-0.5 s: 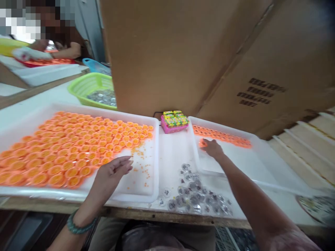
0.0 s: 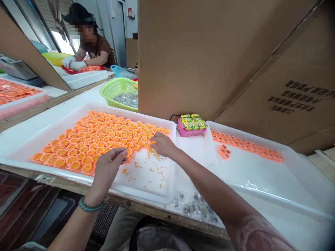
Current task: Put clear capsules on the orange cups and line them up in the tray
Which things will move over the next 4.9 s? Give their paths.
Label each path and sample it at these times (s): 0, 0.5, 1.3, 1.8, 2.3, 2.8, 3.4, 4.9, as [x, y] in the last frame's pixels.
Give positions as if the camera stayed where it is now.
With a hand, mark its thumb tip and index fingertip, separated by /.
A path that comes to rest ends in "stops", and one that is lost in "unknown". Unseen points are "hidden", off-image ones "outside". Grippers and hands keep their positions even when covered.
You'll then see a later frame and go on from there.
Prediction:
orange cup: [151, 144] [145, 149] [143, 161] [152, 164] stops
left hand: [127, 151]/[126, 151] [128, 152]/[129, 152] [145, 158]/[146, 157] [153, 159]/[151, 156] [154, 161]/[153, 160] stops
right hand: [152, 145]/[152, 143] [144, 153]/[146, 149] [147, 165]/[143, 160] [165, 171]/[162, 164] [193, 173]/[192, 171] [187, 159]/[185, 161] [188, 160]/[186, 163] [188, 163]/[186, 156]

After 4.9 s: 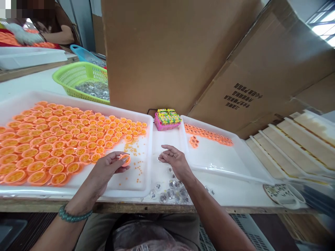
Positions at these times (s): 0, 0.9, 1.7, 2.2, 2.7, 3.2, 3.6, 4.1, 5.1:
orange cup: [125, 160] [125, 159] [128, 162] [128, 163] [130, 164] [129, 161] [130, 163] [169, 141] [191, 153]
clear capsule: [161, 158] [127, 157] [129, 161] [129, 162] [131, 164] [130, 161] [131, 164] [169, 140] [191, 152]
left hand: [129, 157]/[129, 156] [128, 162]/[130, 154] [131, 164]/[132, 159] [133, 165]/[133, 158] [134, 166]/[135, 160] [132, 163]/[132, 157] [134, 167]/[133, 159] [137, 165]/[132, 151] [106, 148]/[107, 147]
right hand: [163, 155]/[161, 148] [127, 154]/[131, 157] [131, 159]/[133, 160] [133, 159]/[134, 161] [134, 161]/[135, 163] [136, 158]/[135, 157] [132, 163]/[130, 163] [175, 141]/[170, 142] [128, 141]/[128, 140]

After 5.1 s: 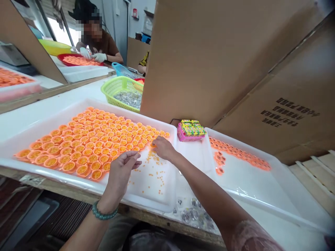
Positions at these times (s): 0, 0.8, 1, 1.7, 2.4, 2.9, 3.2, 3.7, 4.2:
orange cup: [153, 145] [154, 152] [152, 154] [147, 164] [147, 164] [147, 165] [146, 165] [155, 168] [155, 171]
left hand: [139, 154]/[138, 153] [140, 155]/[140, 154] [139, 155]/[139, 154] [146, 160]/[148, 161] [147, 163]/[148, 158] [143, 160]/[147, 160] [146, 163]/[147, 158] [153, 170]/[153, 164] [154, 167]/[157, 162]
right hand: [153, 149]/[153, 147] [152, 155]/[151, 150] [152, 160]/[151, 154] [147, 168]/[144, 163] [154, 168]/[151, 164] [153, 163]/[149, 164] [163, 162]/[159, 163] [193, 166]/[189, 165] [184, 174]/[181, 171]

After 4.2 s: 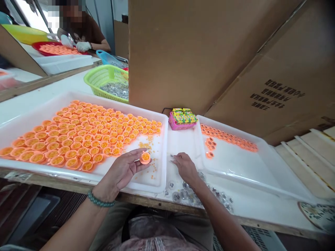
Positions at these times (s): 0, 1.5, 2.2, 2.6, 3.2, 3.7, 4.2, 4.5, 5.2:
orange cup: [145, 158] [146, 159] [145, 158] [145, 158] [162, 164] [192, 179] [192, 179] [198, 175] [226, 160]
clear capsule: [172, 157] [150, 154] [147, 156] [148, 156] [162, 164] hidden hidden hidden hidden
left hand: [143, 154]/[146, 150] [148, 155]/[150, 153] [153, 160]/[152, 155] [152, 159]/[150, 152] [162, 168]/[152, 147] [167, 167]/[159, 158] [166, 166]/[160, 160] [165, 166]/[160, 160] [161, 165]/[158, 162]
right hand: [175, 160]/[173, 158] [151, 157]/[151, 153] [147, 157]/[148, 155] [150, 155]/[151, 153] [172, 154]/[173, 155] [211, 157]/[208, 156] [188, 181]/[185, 172] [198, 173]/[193, 168] [225, 153]/[225, 155]

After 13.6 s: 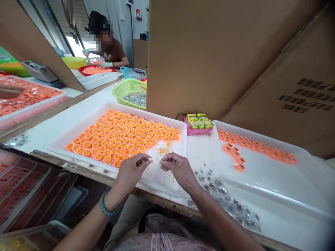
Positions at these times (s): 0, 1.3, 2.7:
clear capsule: [164, 165] [168, 162] [173, 161]
orange cup: hidden [150, 162] [157, 159]
left hand: [151, 160]/[151, 159] [148, 163]/[149, 159] [157, 153]/[160, 153]
right hand: [161, 161]/[162, 161] [165, 162]/[165, 161] [176, 157]/[176, 152]

